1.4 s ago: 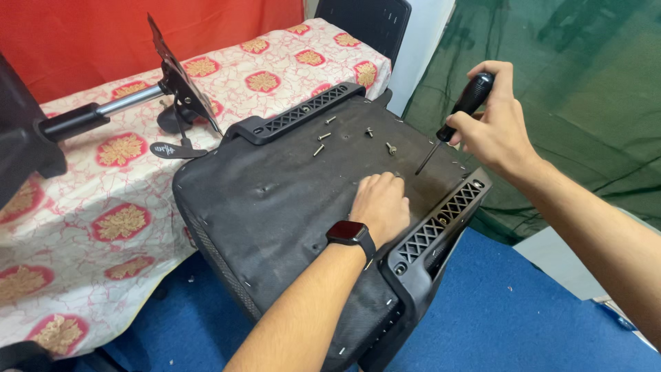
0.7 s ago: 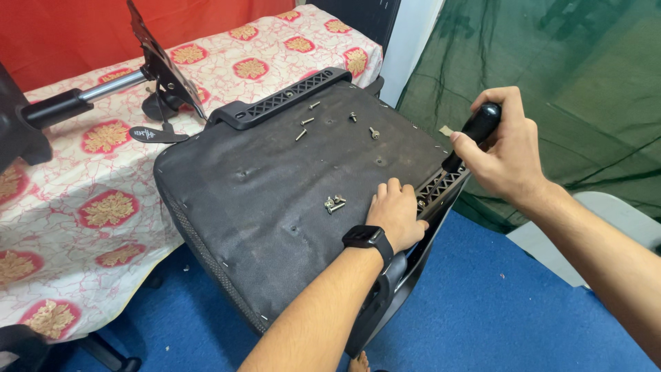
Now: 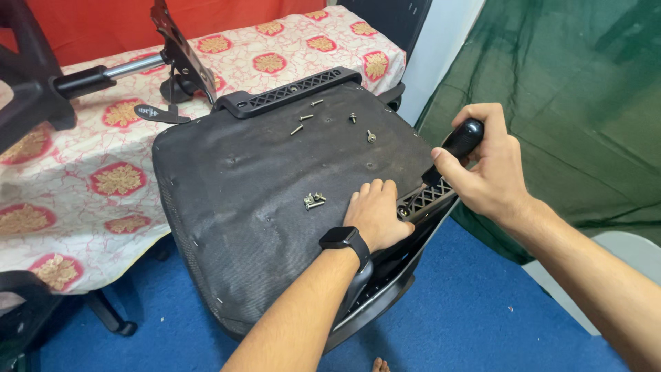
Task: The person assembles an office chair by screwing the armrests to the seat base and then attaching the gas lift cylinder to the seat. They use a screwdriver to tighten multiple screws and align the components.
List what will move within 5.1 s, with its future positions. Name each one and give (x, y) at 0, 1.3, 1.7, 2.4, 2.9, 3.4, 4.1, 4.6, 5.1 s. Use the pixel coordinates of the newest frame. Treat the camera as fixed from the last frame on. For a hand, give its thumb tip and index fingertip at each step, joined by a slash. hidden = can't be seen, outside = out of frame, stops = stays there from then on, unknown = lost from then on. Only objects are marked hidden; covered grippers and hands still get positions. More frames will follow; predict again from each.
left hand: (406, 226)/(391, 198) (416, 226)/(402, 207) stops
right hand: (437, 149)/(463, 121) (438, 162)/(443, 133) (435, 148)/(465, 137) (435, 154)/(450, 127) (443, 145)/(463, 125) (433, 151)/(449, 116) (447, 147)/(464, 129) (456, 146)/(464, 134) (449, 142)/(458, 130)

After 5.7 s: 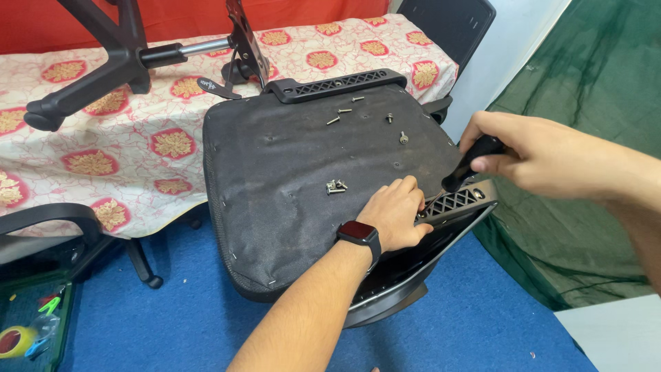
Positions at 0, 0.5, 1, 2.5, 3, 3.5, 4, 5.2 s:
black-handled screwdriver: (461, 174) (462, 178) (464, 178) (468, 173) (474, 169) (496, 155) (502, 152) (481, 172)
left hand: (431, 231)/(418, 210) (431, 231)/(420, 209) (431, 231)/(419, 210) (433, 229)/(423, 207) (435, 225)/(421, 209) (418, 206)/(416, 202) (416, 207)/(417, 202) (428, 225)/(422, 206)
right hand: (471, 168)/(468, 156) (475, 184)/(456, 165) (479, 180)/(459, 167) (470, 170)/(479, 124) (493, 163)/(477, 153) (527, 144)/(520, 129) (536, 136)/(531, 129) (495, 168)/(493, 153)

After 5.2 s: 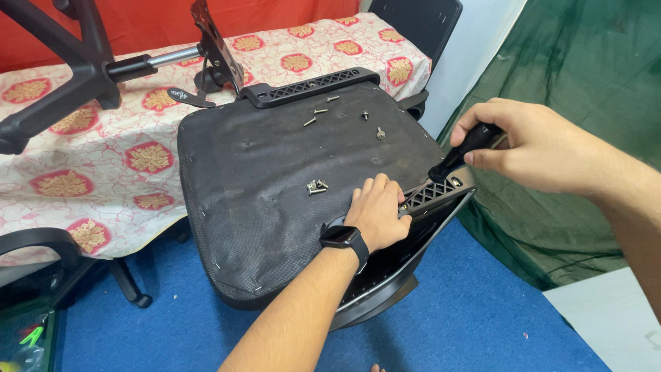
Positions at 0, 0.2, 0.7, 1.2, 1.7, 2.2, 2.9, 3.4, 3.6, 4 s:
black-handled screwdriver: (449, 163) (449, 164) (444, 166) (430, 173) (432, 172) (438, 169) (438, 173) (437, 171) stops
right hand: (461, 159)/(459, 144) (463, 158)/(461, 145) (453, 158)/(447, 137) (458, 179)/(427, 156) (426, 160)/(437, 120) (439, 156)/(455, 115) (453, 156)/(466, 148) (442, 155)/(455, 147) (437, 164)/(433, 152) (455, 156)/(458, 142)

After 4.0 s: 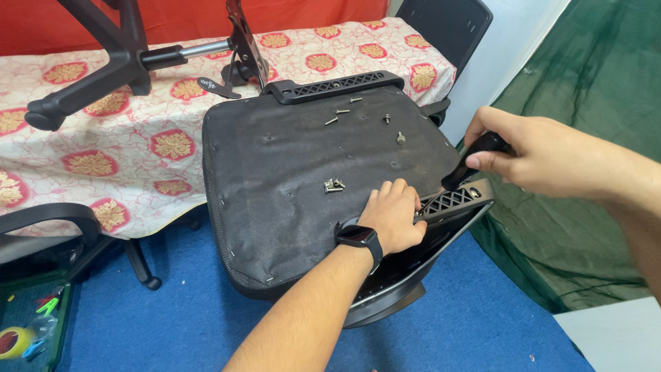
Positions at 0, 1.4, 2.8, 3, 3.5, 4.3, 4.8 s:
black-handled screwdriver: (460, 174) (460, 175) (460, 175) (467, 176) (473, 172) (467, 165) (493, 146)
left hand: (422, 227)/(415, 210) (424, 227)/(417, 208) (427, 224)/(417, 205) (430, 222)/(418, 206) (433, 217)/(419, 210) (427, 213)/(419, 206) (425, 206)/(419, 198)
right hand: (481, 163)/(484, 150) (473, 172)/(470, 155) (472, 166)/(476, 128) (477, 178)/(468, 159) (476, 173)/(465, 154) (467, 157)/(470, 137) (514, 131)/(517, 123)

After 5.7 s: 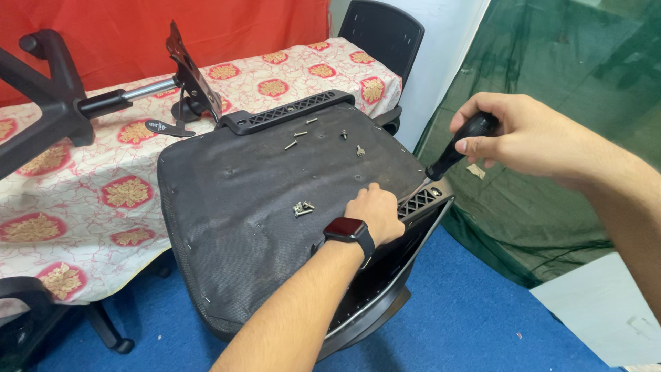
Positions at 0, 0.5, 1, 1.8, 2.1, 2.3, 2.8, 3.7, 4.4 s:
left hand: (389, 223)/(384, 212) (389, 220)/(382, 212) (399, 216)/(391, 203) (399, 216)/(387, 214) (397, 211)/(387, 218) (404, 216)/(389, 205) (392, 220)/(383, 209) (390, 220)/(393, 207) (394, 210)/(389, 215)
right hand: (454, 144)/(456, 136) (457, 143)/(462, 136) (461, 143)/(465, 136) (455, 143)/(456, 135) (456, 139)/(458, 134) (456, 137)/(458, 132) (451, 139)/(455, 132) (457, 135)/(461, 128) (462, 132)/(465, 126)

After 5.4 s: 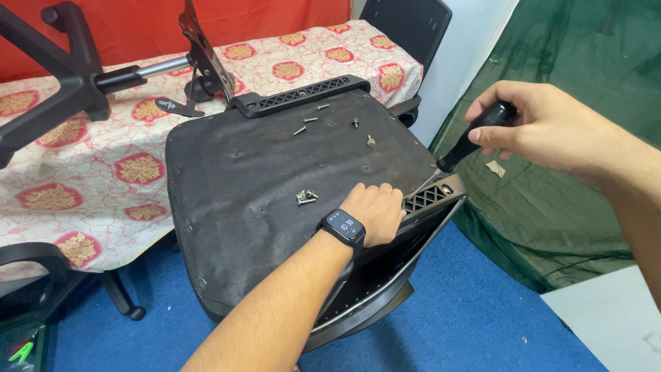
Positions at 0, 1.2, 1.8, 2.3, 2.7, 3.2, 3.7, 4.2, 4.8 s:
black-handled screwdriver: (456, 154) (466, 154) (473, 146) (477, 136) (483, 145) (489, 144) (493, 143) (492, 145) (486, 144)
black plastic armrest with lattice bracket: (410, 210) (398, 215) (387, 219) (406, 209) (357, 230) (364, 225) stops
left hand: (403, 214)/(391, 205) (382, 215)/(382, 210) (372, 176)/(360, 173) (400, 189)/(395, 176) (442, 210)/(431, 187) (443, 207)/(432, 185) (440, 207)/(432, 183) (446, 205)/(436, 180) (446, 206)/(435, 181)
right hand: (469, 135)/(473, 126) (480, 137)/(476, 125) (492, 130)/(485, 117) (494, 107)/(504, 101) (496, 120)/(505, 111) (499, 123)/(501, 115) (495, 124)/(500, 113) (491, 123)/(515, 111) (486, 129)/(500, 89)

